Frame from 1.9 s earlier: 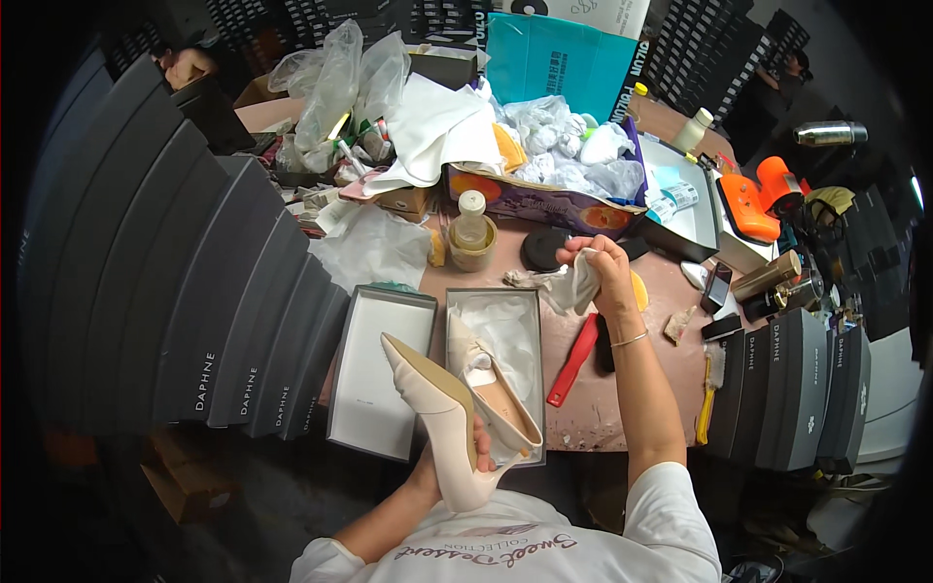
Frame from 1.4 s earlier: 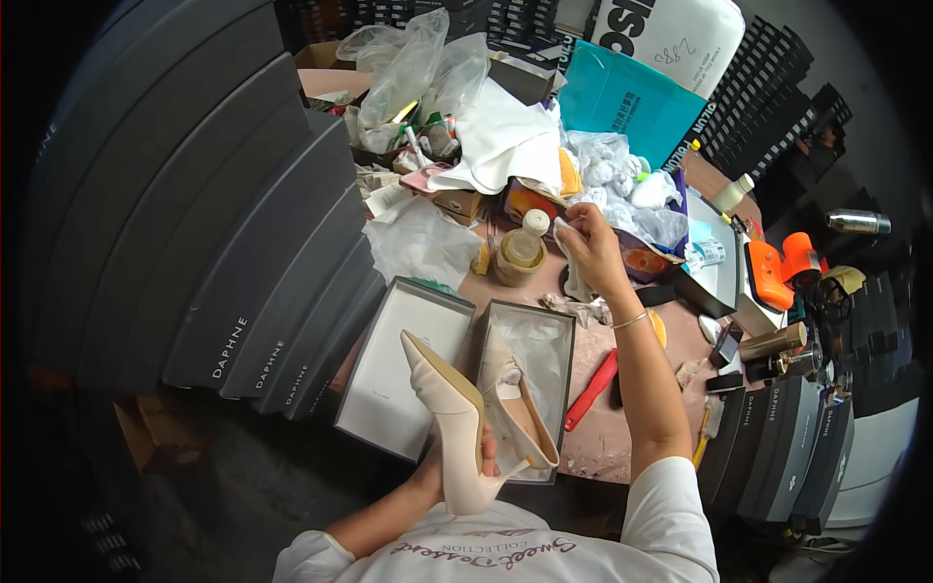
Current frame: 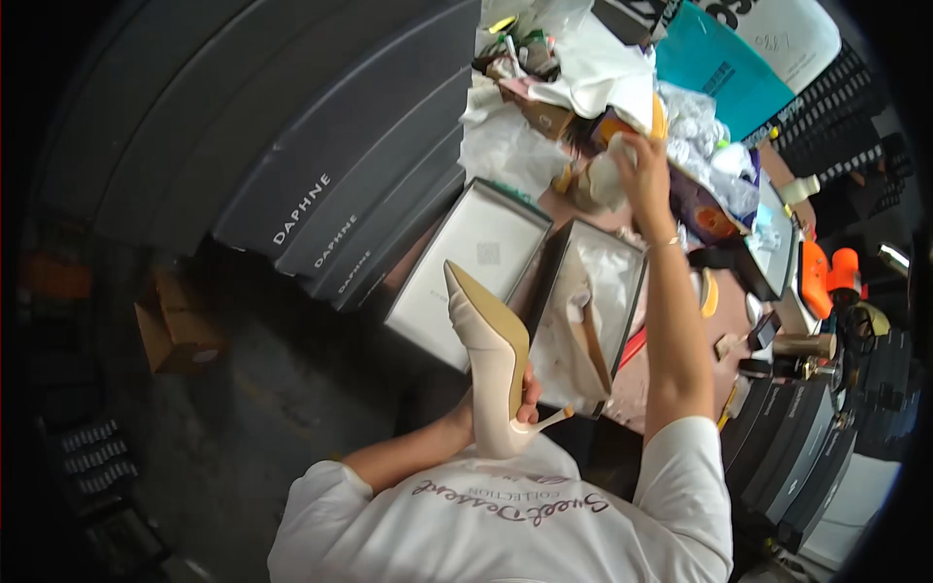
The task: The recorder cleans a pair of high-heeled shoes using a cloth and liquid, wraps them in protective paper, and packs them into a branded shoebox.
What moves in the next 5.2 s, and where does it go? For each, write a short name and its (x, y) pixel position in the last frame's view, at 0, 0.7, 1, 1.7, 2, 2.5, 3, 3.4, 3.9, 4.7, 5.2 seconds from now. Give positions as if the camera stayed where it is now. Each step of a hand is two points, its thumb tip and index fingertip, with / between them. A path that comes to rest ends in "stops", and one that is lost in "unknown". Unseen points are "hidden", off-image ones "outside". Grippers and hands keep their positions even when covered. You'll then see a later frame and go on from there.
cream high-heeled shoe: (493, 357) (499, 417) (495, 423) (495, 425) (498, 423) (498, 420) (509, 423) (511, 405) (570, 408) (589, 427) (583, 431)
small white cleaning cloth: (608, 175) (518, 440) (581, 462) (584, 461) (585, 466) (590, 457) (557, 474) (579, 488) (558, 446) (569, 449) (564, 451)
left hand: (507, 373)/(528, 377) (515, 437)/(517, 428) (513, 440)/(514, 436) (521, 451)/(513, 439) (524, 452)/(518, 440) (521, 450)/(520, 437) (505, 413)/(518, 424) (502, 399)/(521, 391) (473, 392)/(485, 345) (521, 441)/(510, 384) (532, 431)/(527, 385)
right hand: (620, 155)/(626, 140) (517, 456)/(525, 445) (506, 462)/(507, 449) (510, 462)/(510, 450) (511, 461)/(513, 451) (512, 457)/(513, 448) (547, 535)/(543, 530) (572, 489)/(576, 483) (555, 400)/(549, 397) (558, 406)/(545, 385) (549, 396)/(531, 381)

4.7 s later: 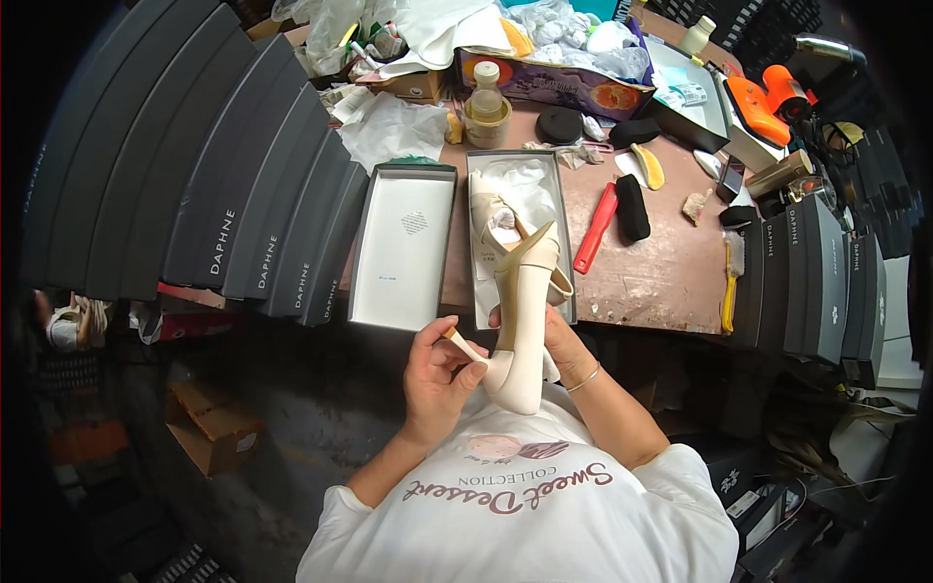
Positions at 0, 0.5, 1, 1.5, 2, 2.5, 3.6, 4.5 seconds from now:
cream high-heeled shoe: (522, 318) (518, 321) (398, 265) (395, 241) (426, 212) stops
cream high-heeled shoe: (500, 223) (500, 223) (518, 242) (518, 239) (497, 278) (494, 272) (497, 318) (507, 335)
small white cleaning cloth: (550, 364) (548, 369) (584, 345) (565, 339) (571, 375) (574, 370) (572, 345) (569, 425)
left hand: (483, 367)/(452, 316) (479, 349)/(459, 306) (380, 254)/(357, 229) (406, 247)/(379, 217) (437, 240)/(454, 217) (451, 268)/(443, 206) (468, 271)/(492, 253) (488, 297)/(495, 264)
right hand: (515, 323)/(498, 310) (505, 317)/(487, 312) (556, 309)/(558, 303) (550, 309)/(551, 305) (577, 346)/(575, 344) (568, 348)/(571, 347) (564, 326)/(564, 315) (540, 410)/(539, 408)

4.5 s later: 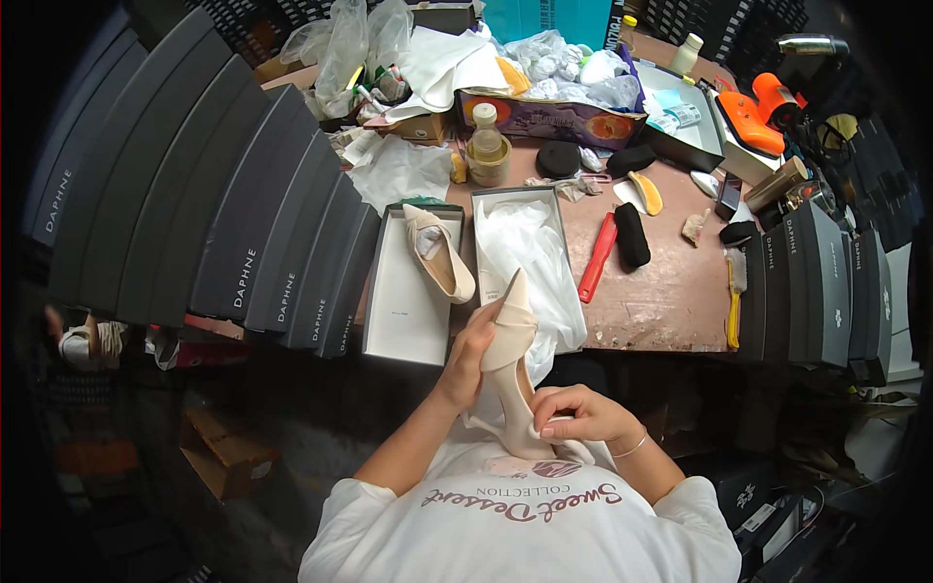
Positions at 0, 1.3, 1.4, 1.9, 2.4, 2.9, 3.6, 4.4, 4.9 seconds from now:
cream high-heeled shoe: (510, 364) (464, 351) (485, 370) (480, 372) (487, 380) (492, 380) (495, 379) (498, 378) (484, 375)
small white cleaning cloth: (571, 446) (530, 406) (539, 405) (542, 415) (500, 415) (507, 438) (502, 424) (512, 377) (569, 400)
left hand: (491, 329)/(498, 298) (451, 323)/(486, 303) (465, 344)/(500, 327) (479, 393)/(499, 384) (481, 402)/(502, 390) (487, 410)/(504, 391) (487, 407)/(504, 396) (487, 405)/(508, 399) (472, 388)/(504, 391)
right hand: (544, 433)/(542, 432) (520, 388)/(517, 378) (527, 383)/(524, 377) (537, 396)/(536, 390) (512, 437)/(503, 419) (516, 447)/(508, 432) (516, 441)/(509, 427) (526, 400)/(517, 386) (560, 375)/(558, 367)

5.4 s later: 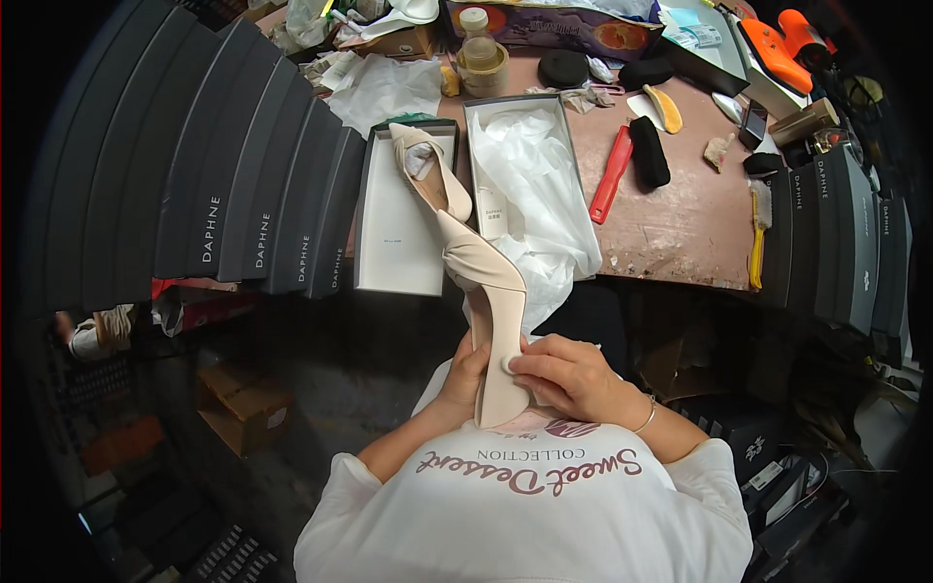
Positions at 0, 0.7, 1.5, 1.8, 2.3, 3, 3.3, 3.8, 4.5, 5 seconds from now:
cream high-heeled shoe: (494, 318) (493, 319) (493, 297) (508, 299) (513, 294) (541, 191) (730, 228) (670, 221) (597, 223) (581, 247)
small white cleaning cloth: (513, 366) (511, 392) (547, 371) (557, 334) (603, 216) (637, 94) stops
thin white shoe wrapping bag: (541, 226) (541, 226) (541, 226) (541, 226) (541, 226) (541, 226) (534, 241) (401, 178) (564, 121) (550, 148)
left hand: (493, 339)/(510, 320) (489, 340)/(507, 320) (482, 340)/(515, 323) (505, 332)/(524, 307) (508, 320)/(515, 292) (509, 312)/(492, 236) (498, 303)/(497, 266) (335, 77)/(342, 95) (555, 115)/(529, 125) (526, 182)/(546, 155)
right hand: (523, 384)/(516, 367) (525, 397)/(517, 384) (565, 381)/(555, 374) (570, 342)/(566, 330) (630, 225)/(631, 209) (538, 323)/(559, 240) (703, 296)/(705, 257) (678, 324)/(656, 265) (628, 266)/(600, 225) (630, 270)/(585, 245)

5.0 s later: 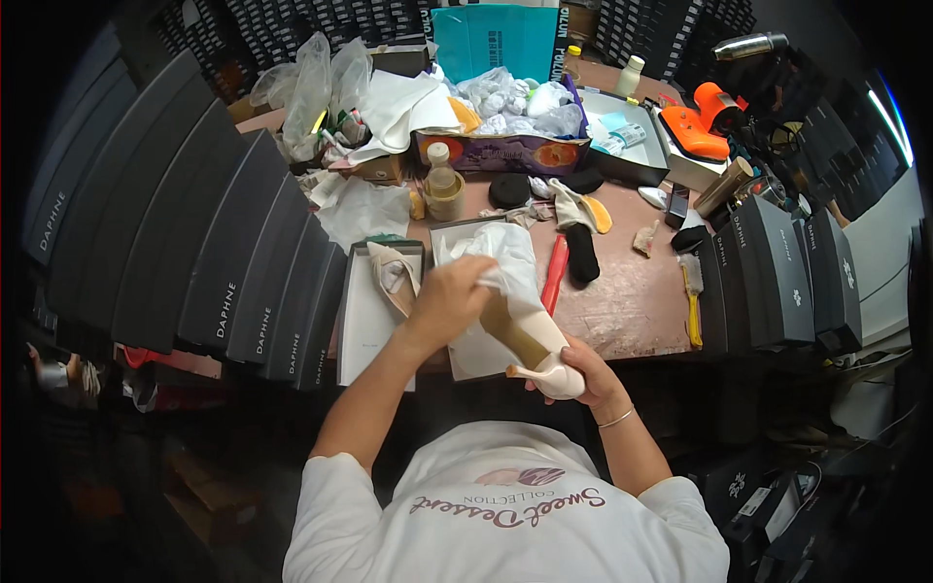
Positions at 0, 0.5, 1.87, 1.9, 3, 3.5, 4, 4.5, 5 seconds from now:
cream high-heeled shoe: (394, 277) (394, 277) (394, 277) (394, 277) (407, 299) (397, 286) (397, 286) (394, 283) (521, 291)
cream high-heeled shoe: (528, 338) (546, 344) (654, 303) (656, 297) hidden hidden hidden hidden hidden
thin white shoe wrapping bag: (499, 262) (500, 272) (653, 305) (655, 295) (642, 273) stops
thin white shoe wrapping bag: (495, 294) (495, 294) (495, 294) (495, 294) (490, 289) (437, 306) (390, 403) (341, 424) (367, 261)
left hand: (481, 291)/(495, 268) (510, 308)/(523, 291) (598, 431)/(619, 405) (586, 406)/(604, 377) (384, 326)/(365, 301) (419, 323)/(419, 310) (359, 415)/(352, 385) (308, 403)/(308, 398) (333, 237)/(324, 219)
right hand: (569, 349)/(532, 337) (585, 354)/(539, 332) (627, 313)/(630, 293) (626, 314)/(628, 294) (522, 217)/(520, 210) (428, 237)/(423, 235) (386, 393)/(382, 385) (380, 325)/(394, 311) (564, 344)/(538, 296)

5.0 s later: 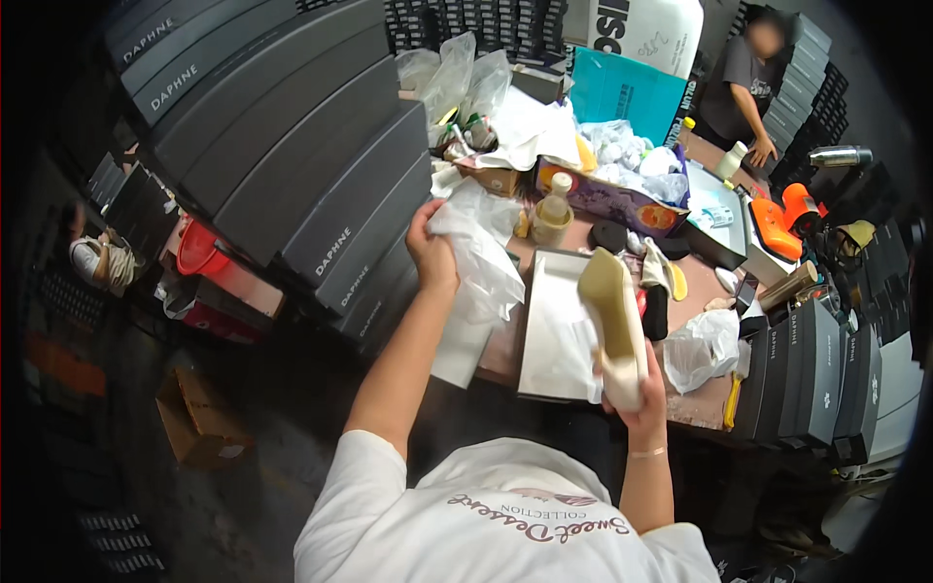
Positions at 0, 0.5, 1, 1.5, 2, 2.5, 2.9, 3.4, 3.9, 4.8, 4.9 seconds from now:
cream high-heeled shoe: (615, 324) (559, 358) (556, 315) (564, 328) hidden hidden hidden hidden hidden hidden hidden
thin white shoe wrapping bag: (478, 255) (522, 287) (544, 310) (555, 332) (488, 273) (695, 402) (690, 382) (673, 365) (562, 312) (698, 317) (685, 329)
long white protective sheet: (560, 328) (560, 328) (560, 328) (560, 328) (560, 328) (573, 340) (566, 346) (543, 325) (489, 299) (573, 294) (565, 308)
left hand: (453, 223)/(449, 204) (478, 291)/(489, 273) (546, 418)/(573, 403) (523, 436)/(525, 388) (492, 369)/(485, 343) (585, 336)/(570, 311) (566, 352)/(557, 329) (514, 344)/(518, 328) (445, 312)/(446, 306) (427, 290)/(441, 284) (433, 304)/(446, 292)
right hand: (640, 379)/(624, 333) (577, 400)/(565, 361) (537, 359)/(529, 337) (531, 364)/(540, 327) (587, 374)/(602, 340) (693, 424)/(668, 396) (685, 403)/(674, 380) (656, 386)/(657, 362) (556, 331)/(568, 316) (703, 338)/(710, 320) (694, 348)/(704, 330)

